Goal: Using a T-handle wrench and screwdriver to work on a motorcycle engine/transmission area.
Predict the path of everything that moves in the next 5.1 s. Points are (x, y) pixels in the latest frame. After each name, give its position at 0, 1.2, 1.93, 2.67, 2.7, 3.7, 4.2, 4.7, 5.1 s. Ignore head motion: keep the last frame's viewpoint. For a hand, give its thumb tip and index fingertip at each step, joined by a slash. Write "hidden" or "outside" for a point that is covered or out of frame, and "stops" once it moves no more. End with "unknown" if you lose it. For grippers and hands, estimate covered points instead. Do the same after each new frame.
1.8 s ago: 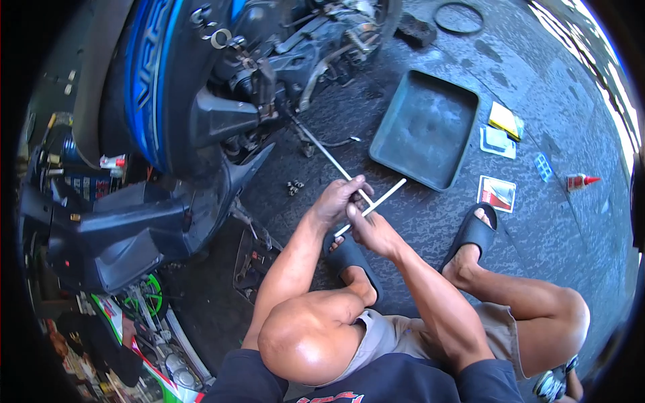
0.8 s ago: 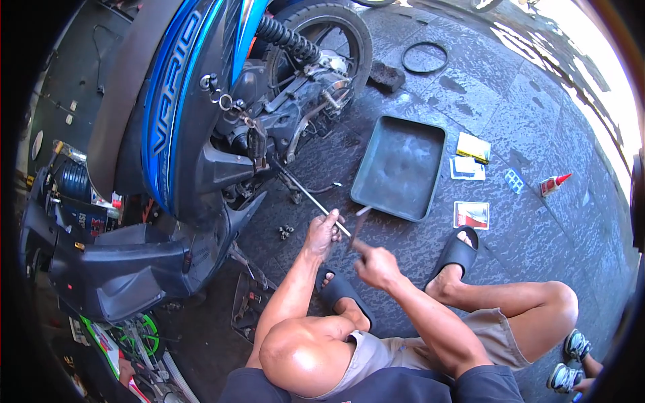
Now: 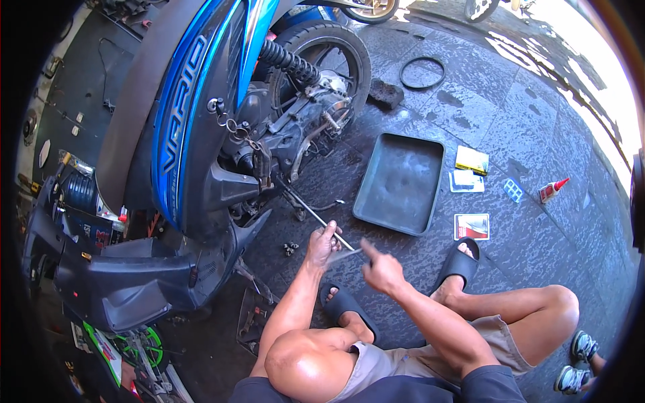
metal T-handle wrench: (321, 222) (320, 220) (314, 221) (326, 222) (326, 222) (343, 211) stops
left hand: (332, 220)/(339, 231) (329, 216)/(336, 227) (312, 219)/(322, 223) (310, 204)/(313, 205) (312, 202)/(316, 203) (362, 218)/(368, 231) (357, 212)/(363, 225) (351, 209)/(356, 219) (348, 203)/(350, 213)
right hand: (365, 268)/(359, 247) (365, 232)/(357, 244) (332, 250)/(344, 233) (345, 243)/(351, 243) (347, 243)/(352, 243) (384, 243)/(382, 231) (379, 251)/(373, 233) (367, 296)/(363, 294) (428, 257)/(421, 249)

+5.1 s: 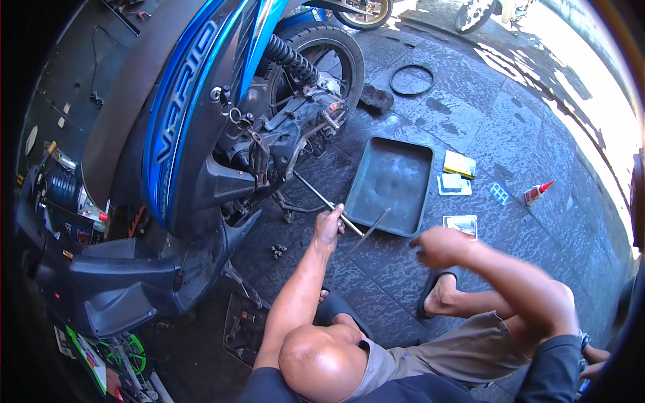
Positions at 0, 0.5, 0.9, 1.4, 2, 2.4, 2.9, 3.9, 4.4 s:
metal T-handle wrench: (333, 208) (335, 209) (333, 208) (331, 203) (322, 200) (338, 204) (340, 192) (347, 195) (346, 193)
left hand: (340, 204)/(343, 213) (335, 201)/(336, 212) (350, 215)/(355, 226) (341, 211)/(348, 219) (395, 182)/(387, 180) (317, 191)/(317, 195) (321, 180)/(328, 186) (361, 203)/(367, 213) (355, 193)/(359, 201)
right hand: (423, 256)/(415, 248) (391, 243)/(391, 218) (361, 229)/(354, 253) (355, 230)/(365, 209) (340, 225)/(341, 218) (359, 219)/(353, 213) (367, 215)/(365, 203) (390, 235)/(382, 222) (382, 287)/(377, 289)

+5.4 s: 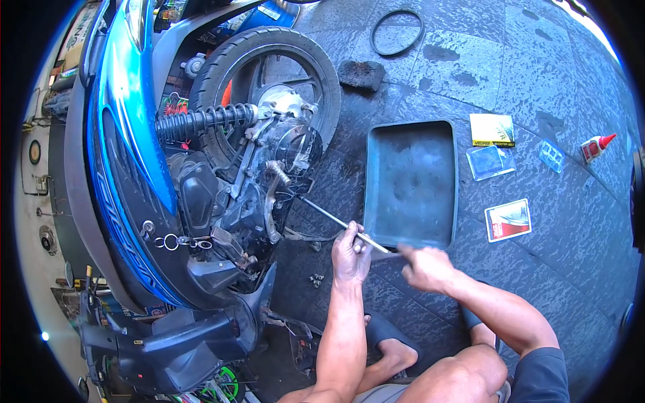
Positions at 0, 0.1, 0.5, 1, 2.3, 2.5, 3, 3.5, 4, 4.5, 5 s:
metal T-handle wrench: (347, 226) (355, 224) (349, 225) (351, 230) (360, 233) (335, 222) (365, 217) (359, 206) (365, 206) (363, 207) (367, 200)
left hand: (351, 223)/(360, 230) (355, 217)/(363, 225) (346, 215)/(353, 222) (318, 194)/(325, 191) (327, 219)/(322, 202) (383, 223)/(385, 195) (348, 210)/(356, 210) (345, 198)/(359, 197) (390, 211)/(402, 222) (388, 210)/(398, 220) (384, 199)/(396, 210)
right hand: (410, 268)/(399, 242) (402, 286)/(382, 263) (405, 270)/(390, 245) (392, 239)/(395, 267) (361, 248)/(377, 234) (359, 250)/(372, 241) (393, 244)/(391, 240) (391, 227)/(391, 224) (428, 238)/(419, 215) (432, 228)/(419, 199) (429, 259)/(412, 241)

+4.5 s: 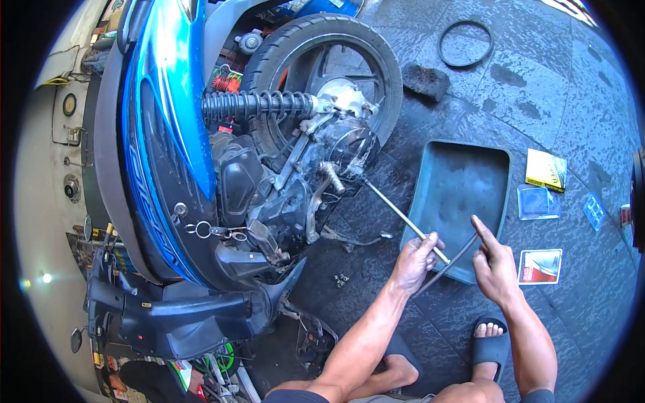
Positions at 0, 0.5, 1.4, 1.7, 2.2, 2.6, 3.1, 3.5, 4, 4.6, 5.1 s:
metal T-handle wrench: (411, 225) (417, 218) (418, 220) (420, 219) (415, 221) (416, 220) (409, 220) (405, 213) (431, 212) (372, 347) (322, 365)
left hand: (435, 232)/(441, 245) (434, 221)/(442, 234) (427, 215)/(435, 228) (421, 214)/(430, 226) (415, 211)/(423, 223) (412, 204)/(420, 217) (410, 203)/(417, 214) (449, 260)/(453, 217) (478, 233)/(487, 208) (372, 354)/(369, 355) (325, 361)/(334, 366)
right hand: (473, 263)/(469, 230) (461, 291)/(450, 268) (459, 284)/(448, 257) (456, 286)/(446, 259) (472, 261)/(471, 233) (451, 287)/(444, 267) (427, 242)/(451, 211) (424, 244)/(443, 233) (467, 246)/(476, 239) (503, 306)/(502, 299) (518, 264)/(519, 261)

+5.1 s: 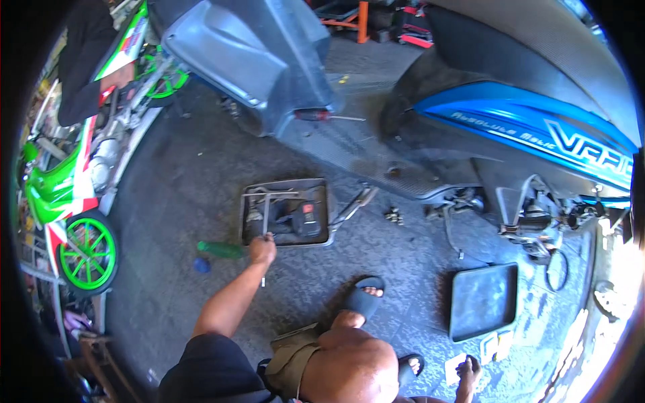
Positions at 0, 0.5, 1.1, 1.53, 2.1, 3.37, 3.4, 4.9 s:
red and black screwdriver: (324, 116) (324, 116) (327, 114) (462, 253) (485, 235) (486, 224) (485, 224) (478, 203)
left hand: (271, 232)/(267, 242) (304, 168)/(307, 153) (326, 120)/(319, 115) (447, 224)/(455, 230) (456, 208)/(459, 202) (459, 206)/(460, 203) (459, 206)/(460, 203) (457, 201)/(458, 198)
right hand: (469, 358)/(466, 356) (468, 369)/(466, 369) (525, 340)/(530, 325) (461, 278)/(480, 256) (495, 258)/(500, 237) (498, 244)/(498, 229) (498, 244)/(498, 229) (480, 200)/(497, 190)

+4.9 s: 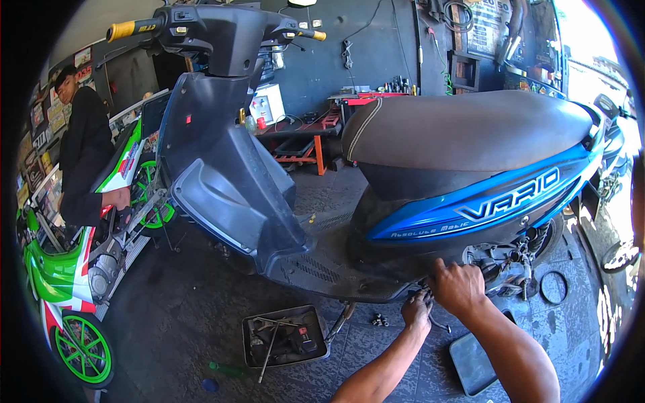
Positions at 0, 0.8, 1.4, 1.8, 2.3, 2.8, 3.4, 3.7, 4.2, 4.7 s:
left hand: (424, 289)/(424, 286) (421, 288)/(421, 287) (422, 289)/(423, 289) (422, 288)/(422, 284) (422, 293)/(421, 286) (423, 285)/(425, 281) (422, 284)/(432, 274) (416, 285)/(427, 275) (415, 285)/(428, 276) (416, 289)/(423, 281)

